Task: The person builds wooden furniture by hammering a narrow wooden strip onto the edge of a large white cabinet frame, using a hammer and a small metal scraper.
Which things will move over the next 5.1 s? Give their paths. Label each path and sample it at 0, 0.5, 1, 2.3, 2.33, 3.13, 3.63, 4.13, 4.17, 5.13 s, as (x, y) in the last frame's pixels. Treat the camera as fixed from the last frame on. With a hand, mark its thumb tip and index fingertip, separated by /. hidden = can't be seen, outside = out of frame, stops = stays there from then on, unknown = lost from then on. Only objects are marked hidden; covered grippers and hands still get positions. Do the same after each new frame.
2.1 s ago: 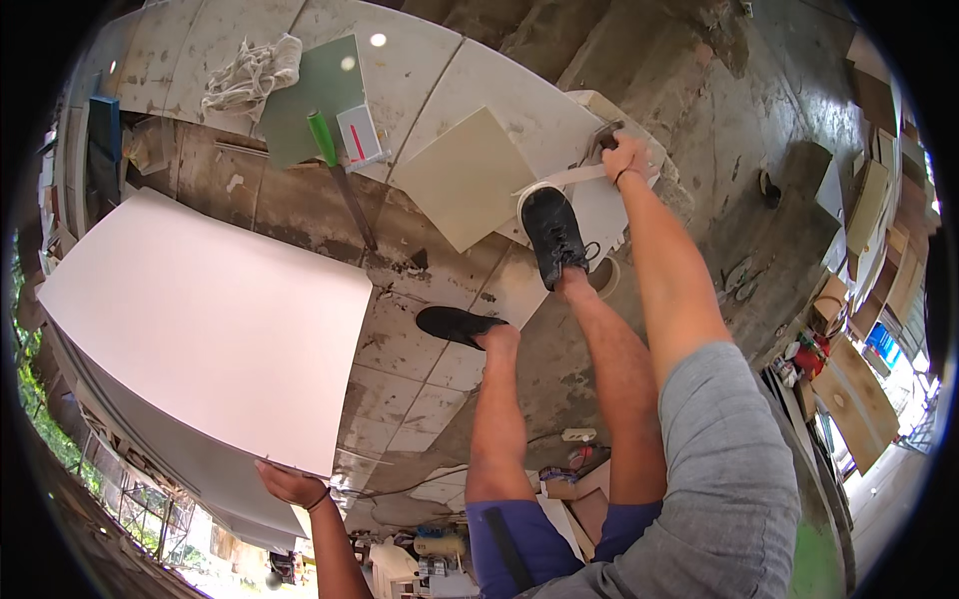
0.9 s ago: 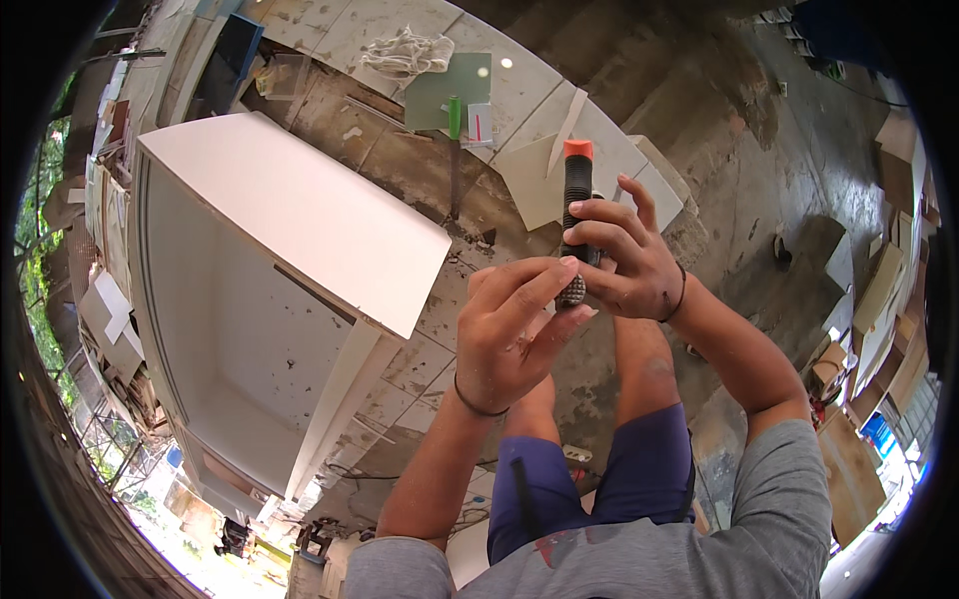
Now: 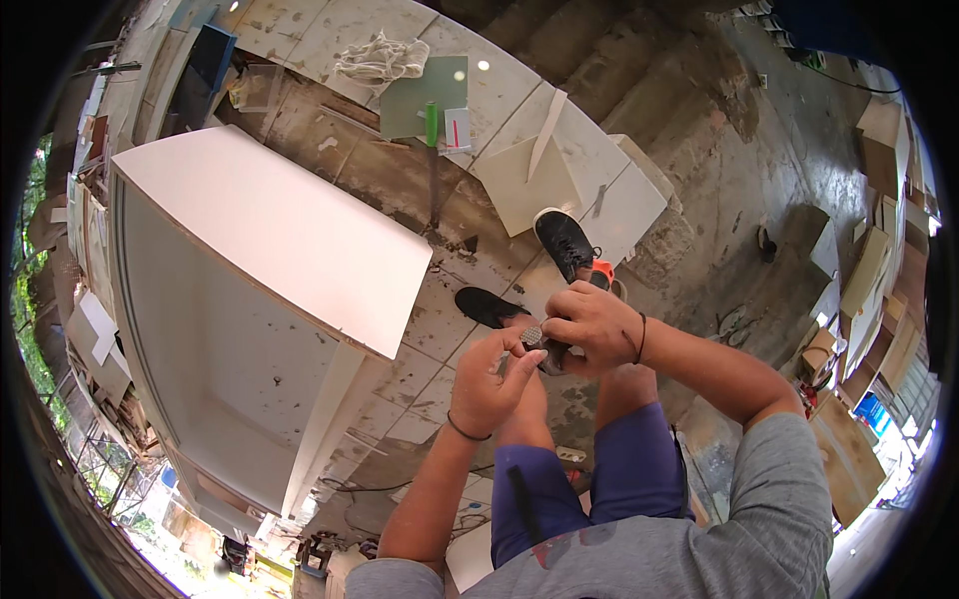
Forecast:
claw hammer with black and orange handle: (566, 322) (575, 334) (577, 326) hidden hidden (428, 191) (399, 236) (424, 271) (423, 273) (403, 225)
small flat metal scraper: (599, 199) (599, 199) (599, 199) (626, 201) (634, 195) (521, 211) (364, 247) (405, 290) (404, 290) hidden
left hand: (537, 356)/(522, 354) (540, 323)/(540, 289) (527, 309)/(534, 282) (385, 332)/(368, 322) (386, 329)/(369, 319) (363, 304)/(335, 294) (359, 307)/(330, 297) (444, 312)/(414, 326) (445, 313)/(417, 326) (439, 340)/(429, 346)
right hand: (565, 355)/(545, 335) (560, 346)/(548, 324) (550, 318)/(555, 314) (621, 206)/(630, 197) (622, 200)/(630, 191) (402, 202)/(408, 193) (372, 256)/(377, 239) (417, 299)/(417, 281) (418, 302)/(417, 282) (391, 242)/(398, 237)

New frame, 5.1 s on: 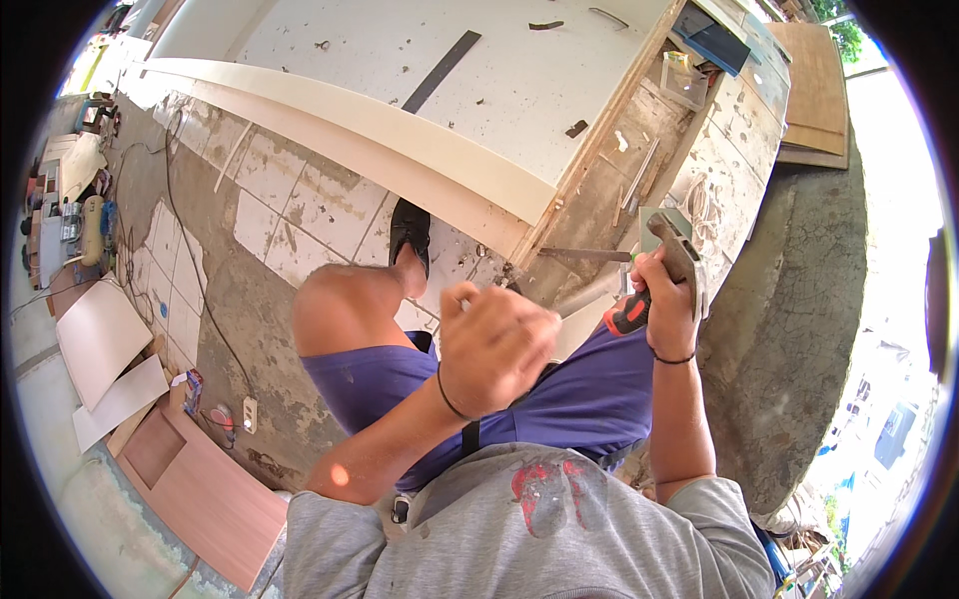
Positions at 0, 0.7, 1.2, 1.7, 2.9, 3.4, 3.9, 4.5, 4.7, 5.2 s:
claw hammer with black and orange handle: (659, 277) (625, 175) (613, 177) (608, 182) (612, 180) (612, 180) (613, 177) (614, 175) (615, 173) (661, 188)
left hand: (544, 329)/(555, 325) (521, 242)/(519, 236) (523, 241)/(521, 237) (523, 239)/(521, 232) (523, 243)/(517, 243) stops
right hand: (635, 256)/(639, 266) (584, 170)/(581, 156) (580, 174)/(578, 164) (572, 181)/(577, 169) (579, 179)/(581, 169) (579, 177)/(581, 169) (579, 175)/(579, 165) (580, 173)/(578, 164) (580, 174)/(578, 165) (620, 179)/(621, 172)

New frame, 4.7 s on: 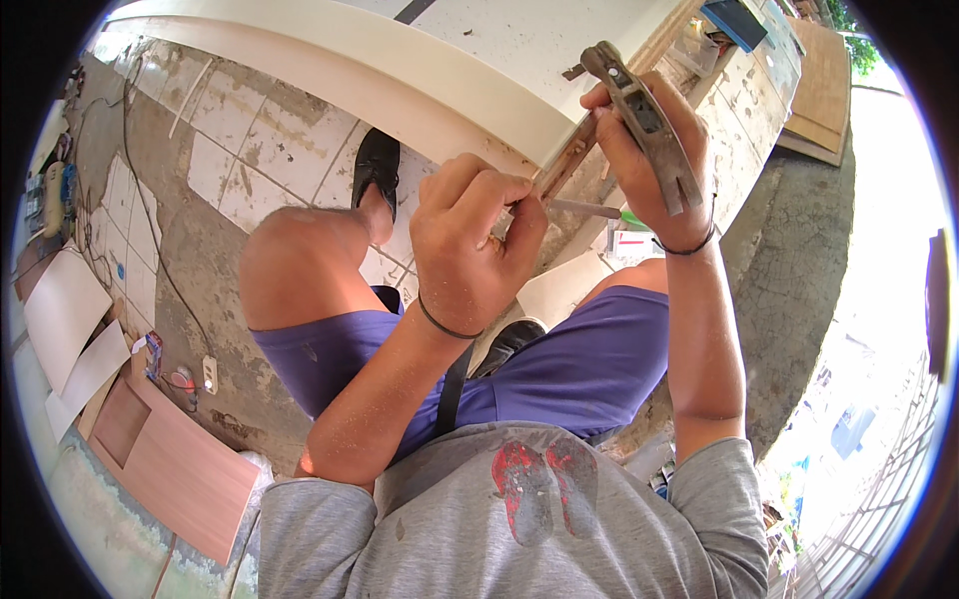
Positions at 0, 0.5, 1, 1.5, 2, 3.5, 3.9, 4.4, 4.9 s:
claw hammer with black and orange handle: (646, 123) (702, 151) (634, 289) (620, 309) (611, 304) (664, 266) (657, 265) (705, 223) (647, 191)
right hand: (603, 116)/(602, 105) (654, 130)/(655, 123) (626, 283)/(618, 238) (602, 315)/(596, 274) (594, 323)/(587, 289) (643, 296)/(650, 241) (635, 299)/(644, 240) (678, 266)/(686, 201) (638, 232)/(647, 186)

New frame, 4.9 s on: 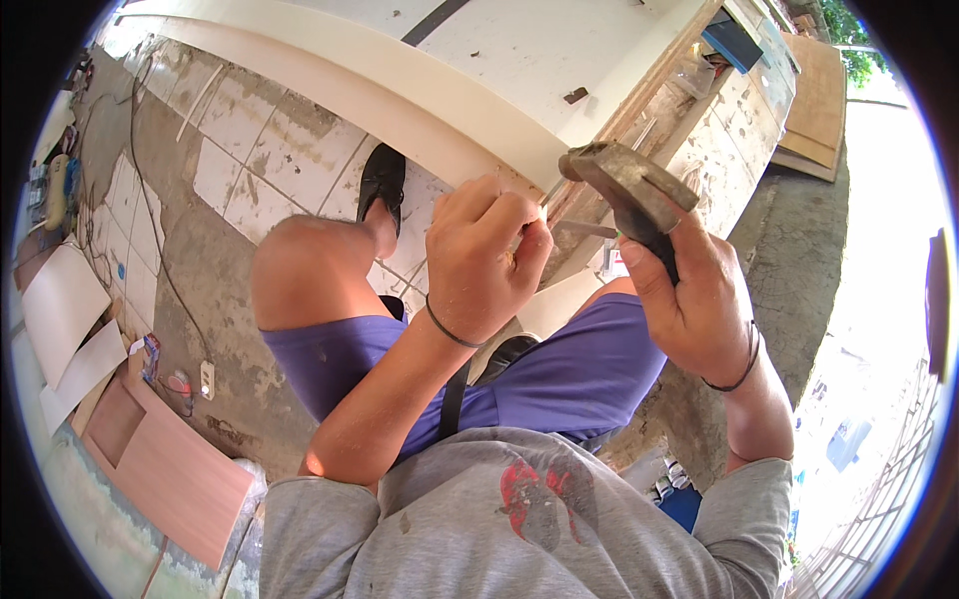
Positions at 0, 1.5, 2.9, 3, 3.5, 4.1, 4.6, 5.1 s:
claw hammer with black and orange handle: (641, 213) (667, 204) (635, 218) (657, 207) (672, 202) (632, 214) (643, 195) (647, 196)
right hand: (633, 250)/(641, 208) (655, 249)/(668, 187) (632, 246)/(635, 200) (641, 250)/(650, 198) (653, 241)/(665, 174) (638, 254)/(641, 188) (642, 234)/(649, 174) (642, 237)/(644, 178)

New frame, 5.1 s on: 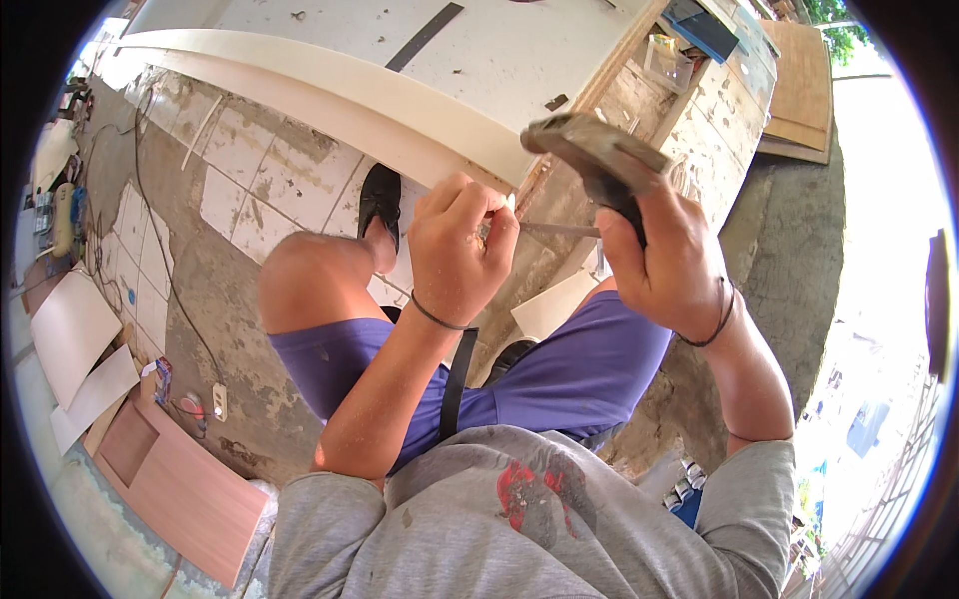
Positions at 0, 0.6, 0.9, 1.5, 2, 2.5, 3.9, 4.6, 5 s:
claw hammer with black and orange handle: (608, 180) (625, 174) (645, 191) (673, 239) (567, 326) (531, 315) (486, 307) (450, 300) (446, 297)
small flat metal scraper: (509, 202) (509, 201) (511, 205) (428, 39) (550, 295) (584, 320) (583, 211) (572, 203) (599, 172)
left hand: (496, 205)/(492, 208) (495, 203)/(494, 205) (496, 208)/(495, 214) (406, 114)/(398, 143) (553, 330)/(555, 330) (558, 344)/(559, 330) (536, 332)/(519, 319) (492, 300)/(477, 292) (484, 298)/(473, 291)
right hand: (608, 218)/(603, 163) (617, 216)/(616, 155) (636, 226)/(642, 161) (647, 258)/(662, 210) (564, 352)/(570, 313) (574, 341)/(580, 308) (583, 178)/(569, 185) (563, 175)/(553, 188) (565, 166)/(573, 167)

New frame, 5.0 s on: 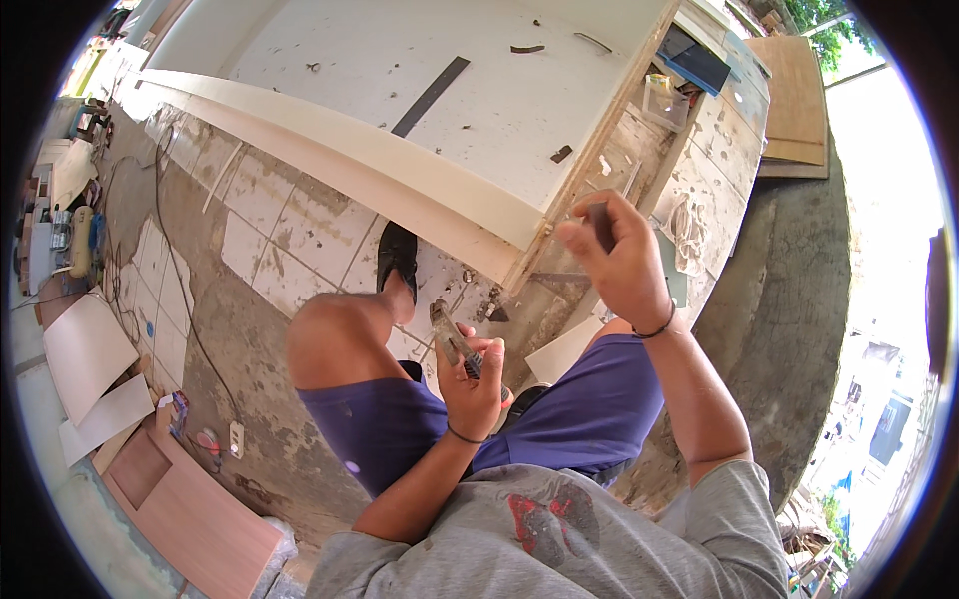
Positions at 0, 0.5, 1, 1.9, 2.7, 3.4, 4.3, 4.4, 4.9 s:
claw hammer with black and orange handle: (462, 349) (447, 342) (448, 372) (396, 358) (156, 514) (43, 373) hidden hidden hidden
small flat metal scraper: (598, 228) (481, 404) (577, 255) hidden (521, 294) hidden hidden hidden hidden
left hand: (497, 348)/(487, 342) (487, 348)/(484, 346) (459, 341)/(462, 347) (421, 344)/(419, 349) (132, 460)/(142, 434) (32, 337)/(49, 333) unknown
right hand: (566, 225)/(574, 224) (491, 360)/(484, 349) (573, 245)/(550, 211) (576, 258)/(570, 249) (492, 300)/(511, 283) unknown

